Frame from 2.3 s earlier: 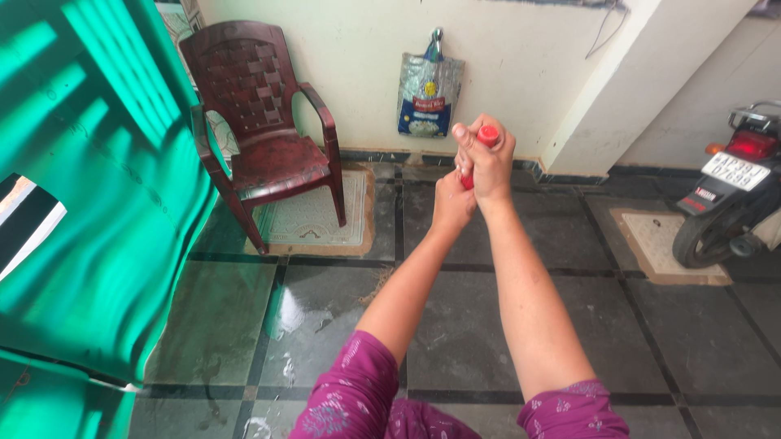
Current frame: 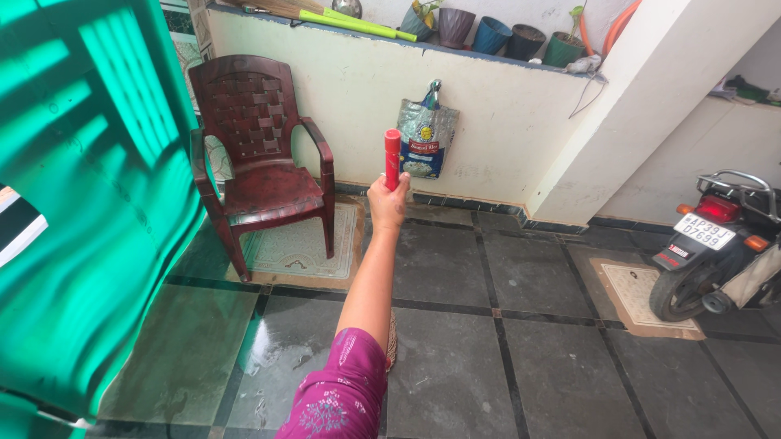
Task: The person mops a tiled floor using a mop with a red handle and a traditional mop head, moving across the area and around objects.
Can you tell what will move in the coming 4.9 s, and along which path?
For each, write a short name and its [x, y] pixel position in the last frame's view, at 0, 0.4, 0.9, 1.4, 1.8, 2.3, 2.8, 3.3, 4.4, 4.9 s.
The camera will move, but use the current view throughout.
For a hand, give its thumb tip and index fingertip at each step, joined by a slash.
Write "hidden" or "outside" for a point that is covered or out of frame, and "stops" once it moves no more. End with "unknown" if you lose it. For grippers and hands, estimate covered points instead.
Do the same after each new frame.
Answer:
red-handled string mop: [392, 183] [428, 205] [431, 272] [422, 288] [437, 280] [389, 286] [380, 278] [314, 284] [217, 291] [208, 310]
left hand: [408, 172]/[404, 185] [447, 195]/[440, 209] [445, 276]/[431, 281] [424, 299]/[417, 294] [430, 298]/[424, 292] [381, 302]/[375, 292] [379, 295]/[370, 289] [324, 299]/[314, 292] [244, 305]/[237, 295] [238, 326]/[231, 317]
right hand: [508, 403]/[503, 414] [483, 256]/[484, 249] [446, 190]/[450, 203] [433, 231]/[439, 246] [463, 197]/[466, 217] [417, 238]/[421, 252] [404, 199]/[418, 214] [310, 239]/[321, 253] [168, 256]/[197, 266] [188, 219]/[216, 234]

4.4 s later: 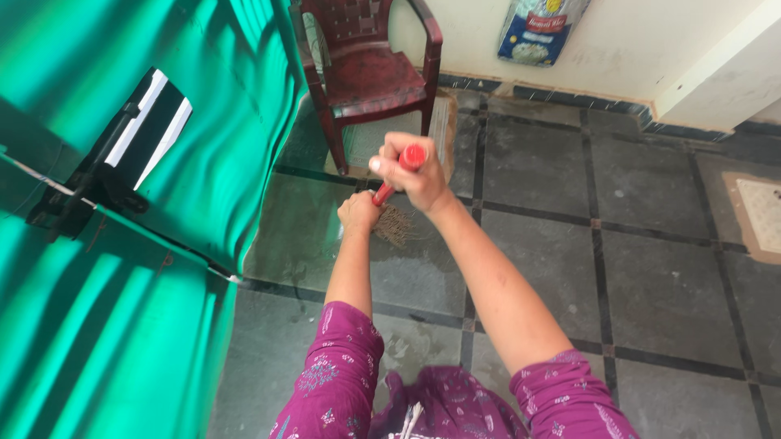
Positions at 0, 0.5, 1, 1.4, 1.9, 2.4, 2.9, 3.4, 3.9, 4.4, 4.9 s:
red-handled string mop: [381, 196] [381, 215] [449, 235] [526, 248] [542, 270] [591, 301] [526, 302] [411, 296] [505, 304] [687, 345] [714, 362]
left hand: [385, 209]/[376, 199] [385, 228]/[376, 220] [435, 246]/[426, 231] [530, 246]/[506, 231] [534, 256]/[506, 252] [591, 286]/[553, 283] [521, 292]/[500, 280] [411, 279]/[400, 270] [496, 288]/[480, 279] [657, 328]/[630, 317] [741, 373]/[749, 343]
right hand: [377, 162]/[402, 173] [409, 122]/[434, 139] [601, 124]/[594, 162] [680, 203]/[652, 200] [664, 253]/[655, 289] [677, 275]/[658, 310] [563, 269]/[581, 285] [451, 269]/[462, 268] [598, 256]/[597, 275] outside [758, 338]/outside

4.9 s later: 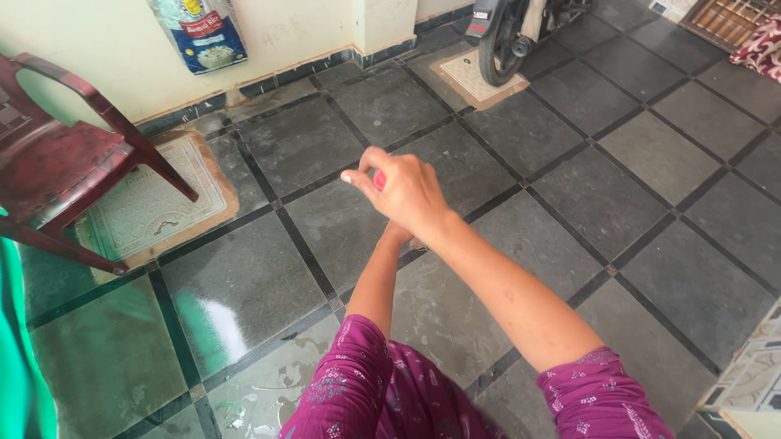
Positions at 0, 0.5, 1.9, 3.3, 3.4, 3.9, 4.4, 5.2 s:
red-handled string mop: [393, 207] [386, 206] [49, 370] outside outside outside outside outside
left hand: [437, 203]/[432, 181] [404, 212]/[394, 217] [107, 343]/[89, 345] outside outside outside outside outside
right hand: [344, 176]/[369, 174] [339, 113]/[369, 122] outside outside outside outside outside outside

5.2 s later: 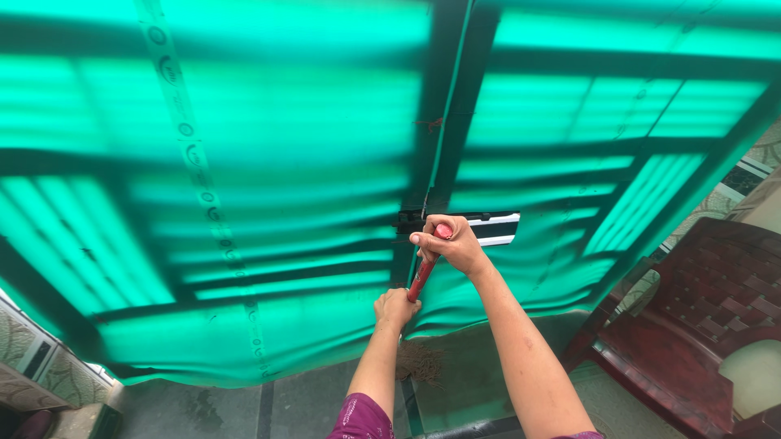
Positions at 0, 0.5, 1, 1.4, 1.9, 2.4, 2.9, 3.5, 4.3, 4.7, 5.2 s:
red-handled string mop: [415, 290] [359, 294] [342, 286] [336, 253] [323, 254] [304, 258] [326, 266] [365, 284] [311, 359] [255, 387] outside
left hand: [416, 306]/[412, 301] [365, 307]/[361, 302] [372, 267]/[355, 272] [362, 251]/[353, 266] [349, 252]/[340, 267] [332, 251]/[323, 269] [352, 258]/[340, 272] [382, 276]/[372, 284] [338, 356]/[327, 356] [291, 374]/[283, 370] [182, 417]/[173, 414]
right hand: [412, 238]/[430, 246] [359, 217]/[378, 227] [329, 198]/[354, 211] [311, 194]/[339, 208] [292, 191]/[321, 206] [267, 196]/[296, 210] [297, 208]/[325, 220] [350, 231]/[377, 243] [271, 310]/[307, 314] [175, 357]/[219, 349] outside/[63, 422]

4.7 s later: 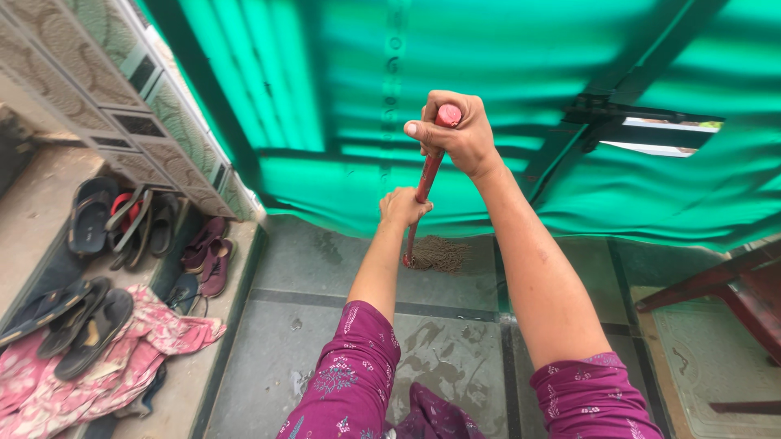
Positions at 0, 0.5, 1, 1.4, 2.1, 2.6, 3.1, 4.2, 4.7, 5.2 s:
red-handled string mop: [421, 196] [337, 207] [322, 206] [262, 198] [260, 189] [226, 194] [245, 201] [448, 205] [500, 223] [596, 231]
left hand: [430, 208]/[423, 205] [352, 216]/[344, 214] [339, 212]/[332, 210] [287, 205]/[281, 200] [291, 195]/[286, 194] [259, 194]/[252, 197] [277, 211]/[271, 204] [447, 218]/[440, 216] [526, 224]/[518, 210] [586, 247]/[579, 245]
right hand: [406, 128]/[434, 133] [310, 153]/[338, 153] [291, 96]/[328, 106] [201, 131]/[229, 140] [201, 78]/[243, 87] [164, 186]/[192, 175] [197, 202]/[233, 188] [458, 172]/[484, 180] [495, 210]/[516, 213] [656, 138]/[681, 163]

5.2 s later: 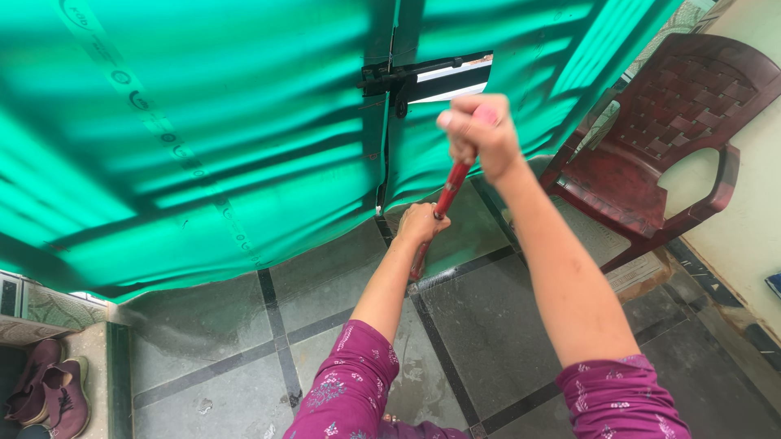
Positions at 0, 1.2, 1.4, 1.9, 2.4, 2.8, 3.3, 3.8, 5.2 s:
red-handled string mop: [441, 210] [478, 197] [468, 221] [448, 229] [457, 210] [469, 198] [448, 206] [401, 235] [380, 256]
left hand: [444, 221]/[439, 220] [495, 205]/[471, 213] [476, 221]/[464, 224] [455, 226]/[445, 226] [455, 210]/[449, 219] [458, 206]/[451, 202] [438, 209]/[429, 205] [393, 236]/[385, 235] [387, 242]/[359, 235]
right hand: [443, 121]/[472, 137] [503, 106]/[530, 131] [487, 135]/[513, 158] [450, 154]/[479, 171] [467, 123]/[491, 137] [493, 102]/[518, 117] [467, 155]/[486, 164] [408, 232]/[420, 233] [446, 188]/[441, 192]

